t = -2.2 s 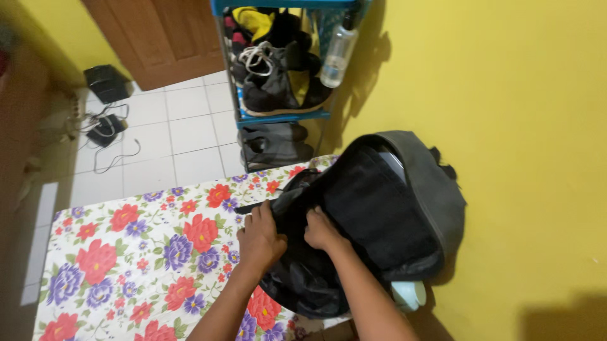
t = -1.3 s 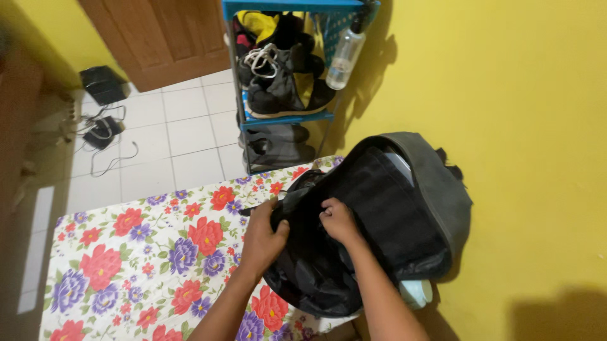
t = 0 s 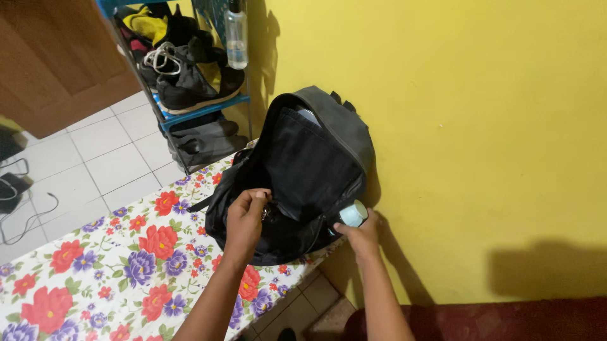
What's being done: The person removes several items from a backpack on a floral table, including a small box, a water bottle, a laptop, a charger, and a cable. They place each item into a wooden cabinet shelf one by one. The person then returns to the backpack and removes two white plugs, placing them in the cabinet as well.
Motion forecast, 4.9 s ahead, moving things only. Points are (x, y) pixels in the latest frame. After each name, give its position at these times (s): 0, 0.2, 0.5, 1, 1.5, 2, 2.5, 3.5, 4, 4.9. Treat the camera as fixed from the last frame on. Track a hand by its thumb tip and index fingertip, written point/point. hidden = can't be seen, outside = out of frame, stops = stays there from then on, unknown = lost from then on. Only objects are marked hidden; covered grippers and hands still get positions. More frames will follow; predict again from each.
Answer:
clear water bottle with light blue cap: (350, 217) (353, 219) (358, 218) (377, 203) (227, 234) outside hidden hidden hidden hidden
small black clip-like gadget: (266, 211) (265, 217) (264, 217) (255, 213) (106, 293) outside hidden hidden hidden hidden
left hand: (261, 194)/(269, 195) (260, 197)/(268, 198) (258, 197)/(267, 198) (248, 194)/(257, 193) (77, 288)/(91, 277) outside unknown
right hand: (337, 227)/(361, 207) (335, 218)/(355, 203) (340, 217)/(358, 208) (369, 192)/(392, 175) (220, 221)/(231, 187) outside unknown

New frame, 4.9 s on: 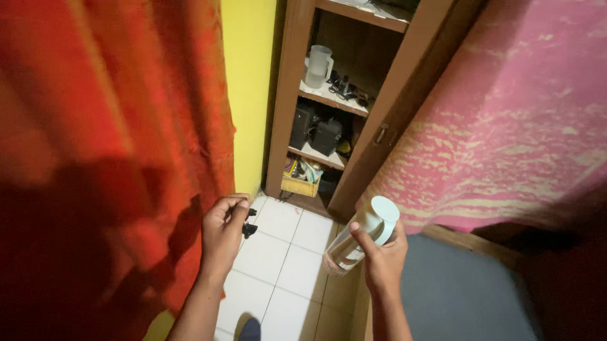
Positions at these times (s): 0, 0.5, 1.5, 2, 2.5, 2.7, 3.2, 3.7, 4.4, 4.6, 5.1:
clear water bottle with light blue cap: (360, 235) (328, 105) (325, 62) (322, 60) (321, 60) (322, 58) stops
small black clip-like gadget: (249, 224) (268, 102) (296, 69) (299, 69) (299, 67) (301, 69) (304, 68) (320, 73) (345, 77) (353, 80) (352, 83)
left hand: (245, 203)/(249, 201) (266, 103)/(268, 102) (294, 74)/(294, 74) (297, 76)/(298, 76) (297, 72)/(298, 73) (298, 75)/(300, 76) (301, 74)/(302, 75) (318, 82)/(319, 83) (309, 86)/(311, 85) (305, 86)/(307, 85) (305, 89)/(306, 88)
right hand: (355, 225)/(375, 207) (328, 115)/(343, 108) (321, 75)/(330, 70) (317, 72)/(327, 69) (317, 70)/(327, 67) (316, 69)/(326, 65) (318, 75)/(338, 68) (316, 89)/(316, 85) (344, 86)/(344, 86) (348, 95)/(348, 99) (347, 97)/(348, 101)

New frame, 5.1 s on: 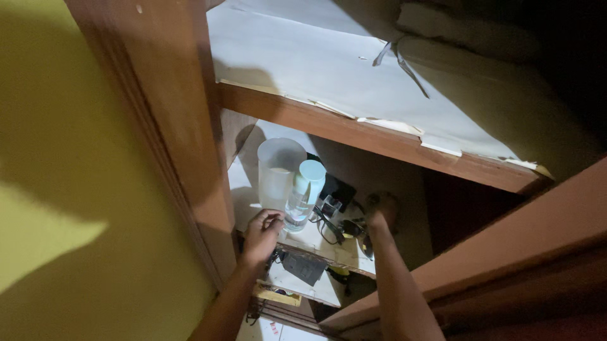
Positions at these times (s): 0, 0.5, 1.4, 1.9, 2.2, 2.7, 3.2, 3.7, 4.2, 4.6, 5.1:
small black clip-like gadget: (377, 200) (364, 208) (364, 208) hidden hidden hidden hidden hidden hidden hidden hidden
left hand: (282, 221)/(283, 215) (281, 225)/(284, 219) (301, 265)/(305, 243) outside/(380, 324) outside unknown
right hand: (364, 210)/(366, 212) (367, 223)/(371, 223) (399, 314)/(407, 296) outside outside unknown

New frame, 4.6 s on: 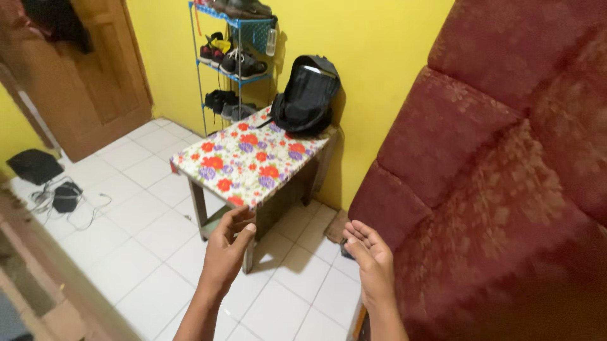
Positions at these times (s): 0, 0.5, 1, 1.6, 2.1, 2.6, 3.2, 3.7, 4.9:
black and grey backpack: (305, 97) (305, 97) (305, 97) (305, 97) (305, 97) (305, 97) (307, 89) (308, 89) (318, 73)
left hand: (253, 226)/(248, 208) (285, 139)/(279, 130) (302, 99)/(295, 95) (297, 79)/(292, 74) (304, 74)/(299, 71) (309, 67)/(303, 64) (306, 67)/(301, 62) (295, 63)/(292, 69) (294, 62)/(294, 63)
right hand: (350, 241)/(353, 222) (357, 158)/(357, 152) (361, 111)/(359, 110) (336, 89)/(337, 85) (326, 75)/(323, 68) (319, 72)/(319, 70) (316, 65)/(315, 67) (320, 79)/(318, 80) (327, 69)/(325, 71)

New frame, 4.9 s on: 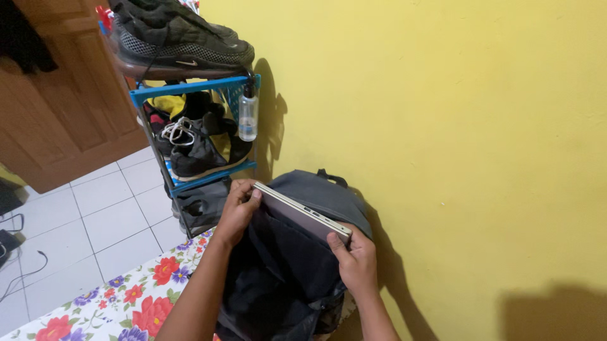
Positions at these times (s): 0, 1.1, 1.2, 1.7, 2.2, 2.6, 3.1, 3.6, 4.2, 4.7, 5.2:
silver laptop: (299, 218) (298, 190) (293, 192) (269, 171) (160, 208) (45, 272) outside hidden hidden hidden hidden
left hand: (260, 191)/(263, 188) (254, 169)/(263, 167) (247, 169)/(255, 170) (225, 191)/(236, 194) (110, 243)/(138, 242) outside/(26, 317) outside unknown
right hand: (330, 233)/(328, 227) (330, 217)/(326, 212) (327, 208)/(325, 209) (307, 162)/(303, 155) (212, 208)/(208, 192) (133, 247)/(127, 254) outside unknown

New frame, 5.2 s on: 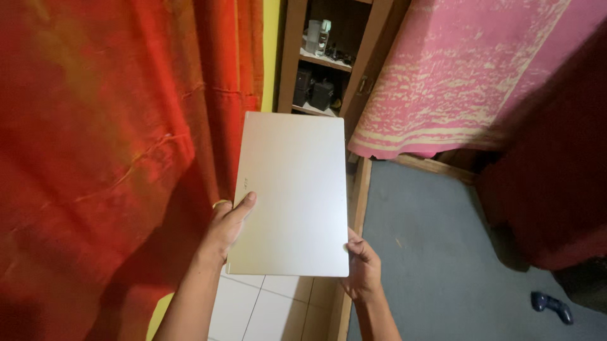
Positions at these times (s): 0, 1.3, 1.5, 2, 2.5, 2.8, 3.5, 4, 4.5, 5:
silver laptop: (290, 193) (319, 29) (327, 12) outside outside outside outside outside outside outside
left hand: (256, 192)/(242, 216) (299, 34)/(299, 34) (308, 18)/(307, 16) outside outside outside outside outside outside outside
right hand: (350, 245)/(333, 221) (340, 48)/(336, 49) (347, 32)/(345, 34) outside/(350, 1) outside outside outside outside outside outside

